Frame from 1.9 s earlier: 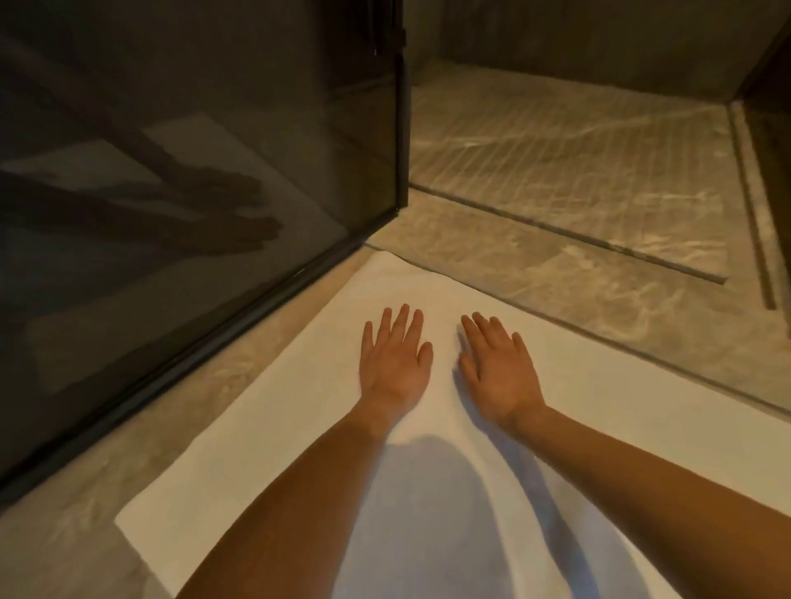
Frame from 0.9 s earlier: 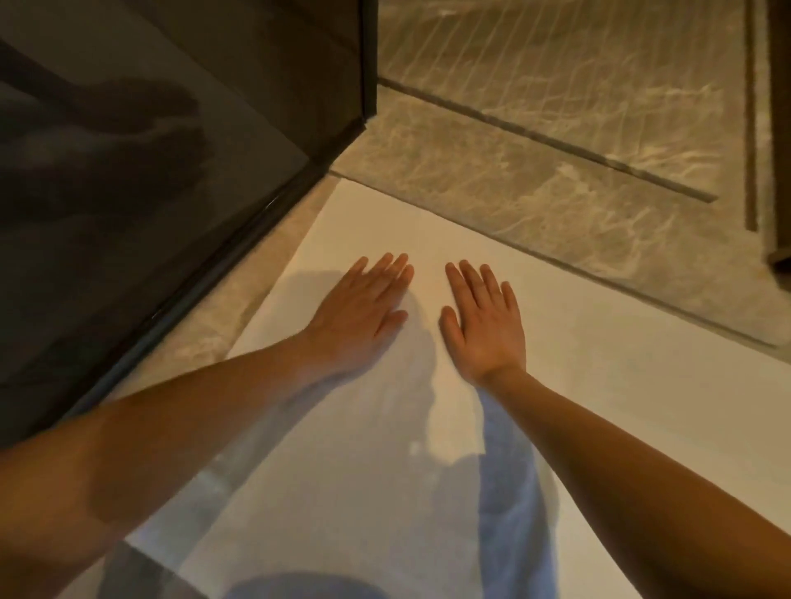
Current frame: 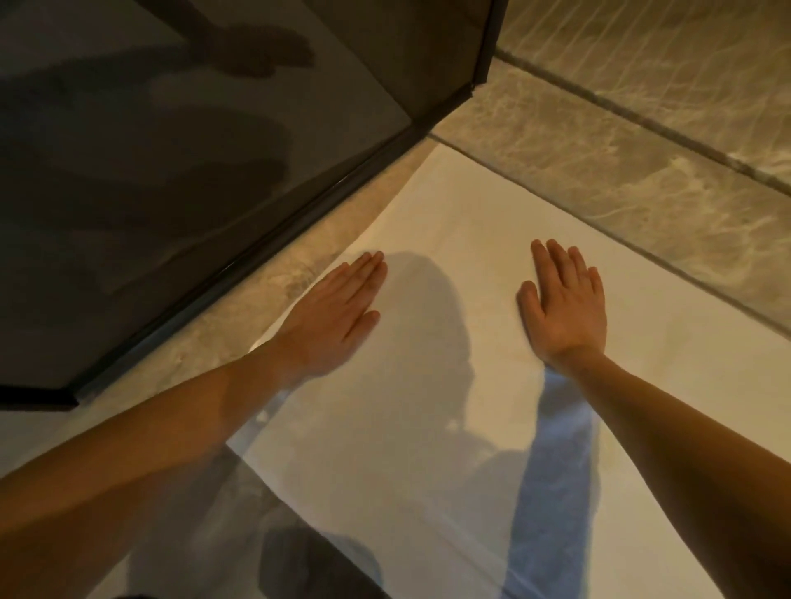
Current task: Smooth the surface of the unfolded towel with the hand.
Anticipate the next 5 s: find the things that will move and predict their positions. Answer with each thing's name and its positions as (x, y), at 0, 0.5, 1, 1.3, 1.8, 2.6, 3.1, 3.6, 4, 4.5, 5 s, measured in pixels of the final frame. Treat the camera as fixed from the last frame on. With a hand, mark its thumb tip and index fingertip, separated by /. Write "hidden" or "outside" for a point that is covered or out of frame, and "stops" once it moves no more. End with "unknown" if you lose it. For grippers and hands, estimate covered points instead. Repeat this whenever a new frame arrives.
white towel: (556, 414) (577, 440) (555, 415) (557, 421) (555, 441) (561, 451) (540, 445) (532, 434) (524, 419) (541, 412) (547, 413)
left hand: (376, 310)/(379, 266) (375, 310)/(379, 266) (348, 376)/(358, 326) (331, 388)/(340, 333) (314, 393)/(321, 337) (501, 412)/(522, 366) (498, 409)/(517, 366) (505, 413)/(522, 364) (575, 369)/(591, 325) (574, 365)/(587, 322) (627, 360)/(648, 319)
right hand: (530, 283)/(542, 244) (452, 331)/(476, 295) (466, 350)/(496, 312) (468, 351)/(498, 311) (359, 392)/(388, 346) (506, 497)/(544, 455) (518, 385)/(546, 350) (683, 489)/(722, 456) (681, 478)/(723, 444) (735, 409)/(770, 382) (749, 419)/(786, 392)

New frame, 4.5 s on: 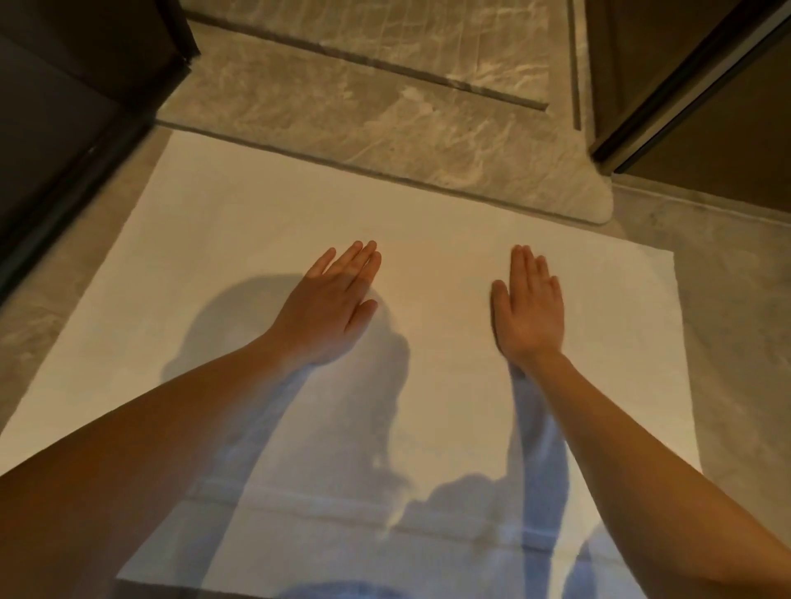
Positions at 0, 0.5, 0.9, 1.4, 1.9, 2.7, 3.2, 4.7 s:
white towel: (365, 352) (372, 351) (361, 343) (373, 342) (391, 368) (355, 351) (400, 335) (403, 347)
left hand: (369, 299)/(371, 257) (410, 276)/(417, 235) (403, 276)/(408, 239) (399, 294)/(403, 250) (317, 432)/(329, 379) (334, 421)/(348, 369) (432, 405)/(443, 355) (545, 456)/(552, 407)
right hand: (499, 283)/(519, 251) (511, 286)/(531, 255) (412, 305)/(424, 268) (542, 350)/(567, 316) (384, 403)/(407, 356) (434, 395)/(453, 353) (625, 453)/(641, 418) (637, 386)/(650, 354)

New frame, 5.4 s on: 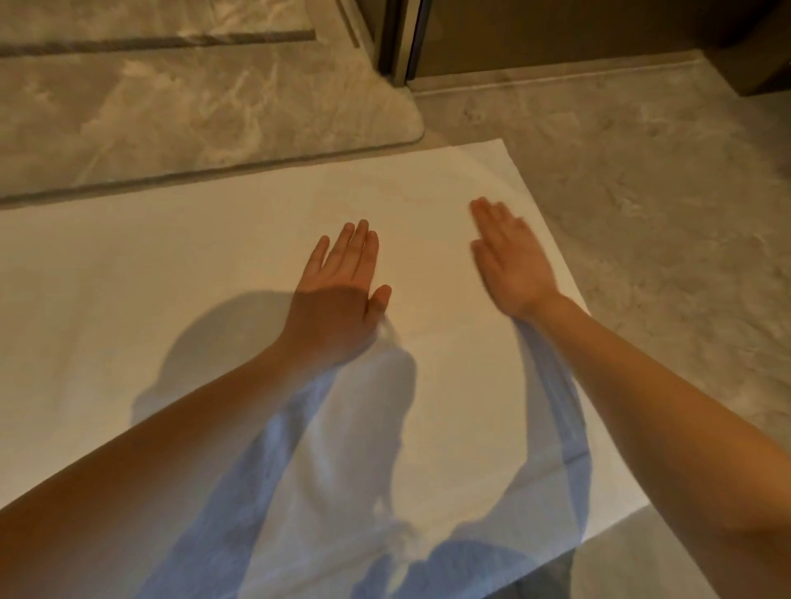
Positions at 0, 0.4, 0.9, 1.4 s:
white towel: (241, 364) (249, 356) (237, 373) (262, 384)
left hand: (382, 286)/(367, 237) (382, 284)/(366, 236) (380, 286)/(367, 237) (299, 407)/(286, 347)
right hand: (477, 243)/(477, 206) (380, 219)/(366, 187) (453, 224)/(463, 190) (338, 369)/(337, 318)

